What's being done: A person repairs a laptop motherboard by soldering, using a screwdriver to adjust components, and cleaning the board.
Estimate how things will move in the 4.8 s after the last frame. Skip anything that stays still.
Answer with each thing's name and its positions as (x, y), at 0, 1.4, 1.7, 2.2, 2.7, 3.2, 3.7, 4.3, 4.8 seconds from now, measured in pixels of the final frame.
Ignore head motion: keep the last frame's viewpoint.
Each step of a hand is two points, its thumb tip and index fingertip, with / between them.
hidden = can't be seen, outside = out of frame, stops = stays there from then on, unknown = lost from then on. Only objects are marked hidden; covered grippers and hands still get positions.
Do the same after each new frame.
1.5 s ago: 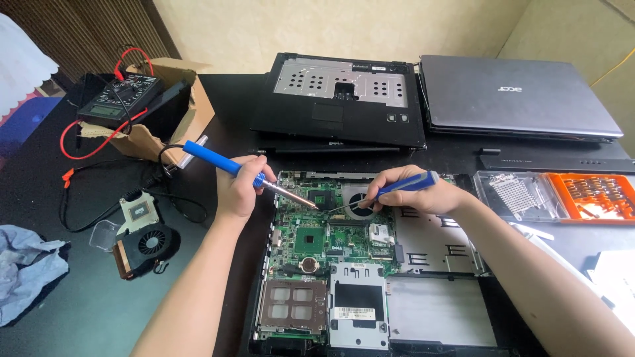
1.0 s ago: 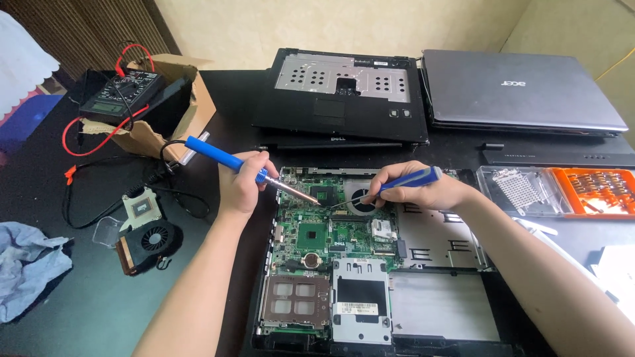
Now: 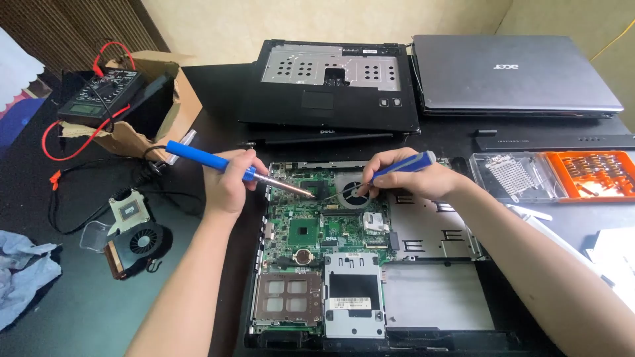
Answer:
blue soldering iron: (243, 173) (245, 157) (252, 159) (241, 165) (237, 167) (240, 168) stops
blue-handled screwdriver: (383, 174) (399, 137) (399, 138) (396, 148) (386, 176) (379, 180) stops
left hand: (255, 150)/(266, 172) (246, 138)/(260, 152) (254, 142)/(267, 155) (247, 142)/(258, 162) (247, 146)/(257, 165) (250, 149)/(259, 167) (250, 145)/(261, 167) stops
right hand: (371, 184)/(362, 185) (399, 124)/(387, 138) (397, 126)/(385, 139) (392, 136)/(378, 148) (368, 186)/(359, 184) (363, 192)/(355, 190) (364, 193)/(352, 193) stops

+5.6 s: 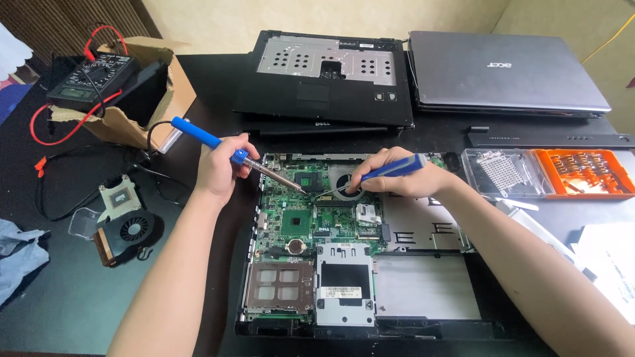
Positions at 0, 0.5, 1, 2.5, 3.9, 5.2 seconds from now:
blue soldering iron: (236, 156) (236, 156) (237, 157) (241, 138) (248, 144) (248, 144)
blue-handled screwdriver: (369, 176) (370, 174) (369, 175) (353, 121) (356, 144) (358, 148)
cooling fan with copper heatsink: (128, 222) (128, 222) (128, 222) (128, 222) (128, 222) (322, 180)
left hand: (244, 133)/(257, 154) (244, 135)/(256, 154) (246, 136)/(258, 155) (222, 126)/(238, 142) (158, 227)/(124, 212) (294, 167)/(316, 154)
right hand: (360, 187)/(347, 189) (361, 185)/(348, 188) (360, 186)/(346, 188) (347, 149)/(367, 135) (373, 156)/(372, 148) (369, 185)/(357, 144)

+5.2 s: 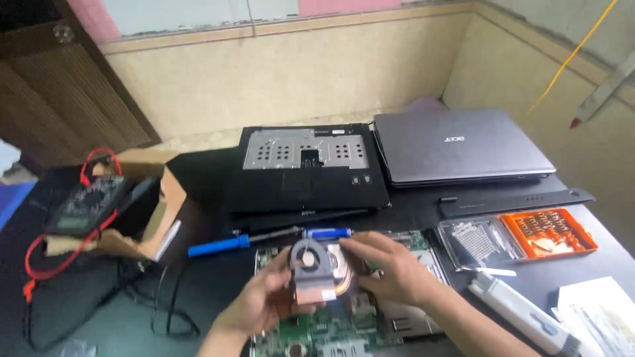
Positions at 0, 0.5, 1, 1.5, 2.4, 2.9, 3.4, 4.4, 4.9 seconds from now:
cooling fan with copper heatsink: (317, 270) (312, 255) (332, 285) (322, 280) (329, 276) (323, 271) stops
small clear spray bottle: (168, 240) (168, 240) (168, 240) (168, 240) (168, 240) (168, 240) (168, 240) (168, 240) (182, 234)
left hand: (290, 265)/(309, 244) (298, 247)/(291, 239) (353, 298)/(334, 251) (313, 300)/(313, 266) (307, 298)/(310, 272) (303, 285)/(300, 257) (298, 279)/(287, 241) (223, 230)/(225, 222) (191, 245)/(187, 242)
right hand: (362, 269)/(345, 235) (342, 297)/(335, 241) (341, 315)/(323, 291) (339, 296)/(333, 277) (347, 290)/(346, 273) (353, 281)/(346, 274) (350, 284)/(339, 278) stops

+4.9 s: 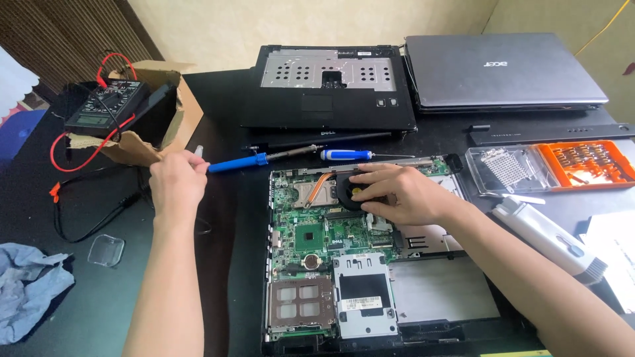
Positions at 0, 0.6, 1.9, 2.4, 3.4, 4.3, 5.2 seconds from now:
small clear spray bottle: (196, 155) (320, 220) (312, 212) (319, 198) (333, 170) hidden (199, 231)
white cleaning brush: (548, 238) (548, 238) (548, 238) (548, 238) (548, 238) (537, 238) (354, 171)
left hand: (206, 165)/(202, 163) (319, 233)/(337, 188) (301, 211)/(326, 204) (316, 211)/(322, 205) (346, 187)/(355, 169) (208, 245)/(219, 218) (377, 192)/(355, 170)
right hand: (363, 206)/(353, 198) (362, 208)/(351, 199) (363, 207)/(351, 200) (375, 162)/(375, 166) (441, 117)/(436, 125) (508, 242)/(512, 188) (401, 172)/(400, 150)

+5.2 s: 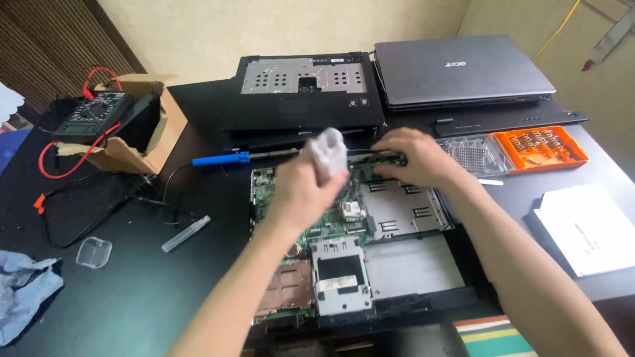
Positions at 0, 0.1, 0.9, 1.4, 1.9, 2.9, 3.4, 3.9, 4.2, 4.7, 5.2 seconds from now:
white cleaning brush: (326, 161) (356, 173) (346, 164) (366, 168) (419, 167) (374, 178) (375, 160) (404, 181) (387, 163) (279, 142) (239, 147)
left hand: (349, 179)/(329, 161) (367, 191)/(352, 172) (360, 175)/(340, 164) (385, 183)/(366, 172) (434, 184)/(421, 174) (390, 197)/(382, 188) (390, 177)/(380, 161) (418, 195)/(409, 184) (402, 179)/(390, 164) (299, 158)/(280, 155) (266, 158)/(242, 165)
right hand: (374, 163)/(373, 143) (375, 170)/(373, 147) (380, 155)/(379, 144) (400, 158)/(404, 148) (398, 158)/(402, 153) (391, 156)/(396, 149) stops

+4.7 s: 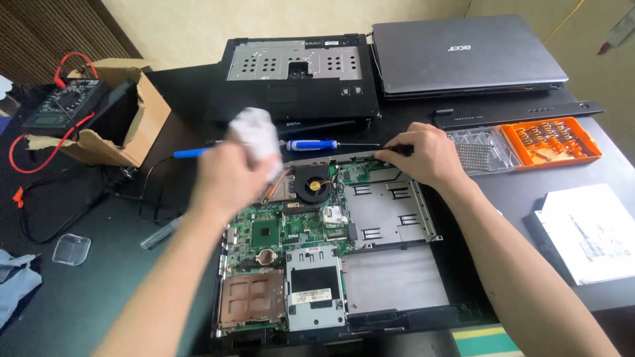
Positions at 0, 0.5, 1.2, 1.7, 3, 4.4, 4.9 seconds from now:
white cleaning brush: (257, 142) (213, 147) (323, 146) (267, 162) (233, 256) (395, 234) (238, 229)
left hand: (279, 160)/(260, 156) (244, 159)/(219, 166) (337, 167)/(320, 150) (288, 182)/(269, 170) (255, 267)/(239, 256) (399, 265)/(392, 250) (261, 259)/(254, 244)

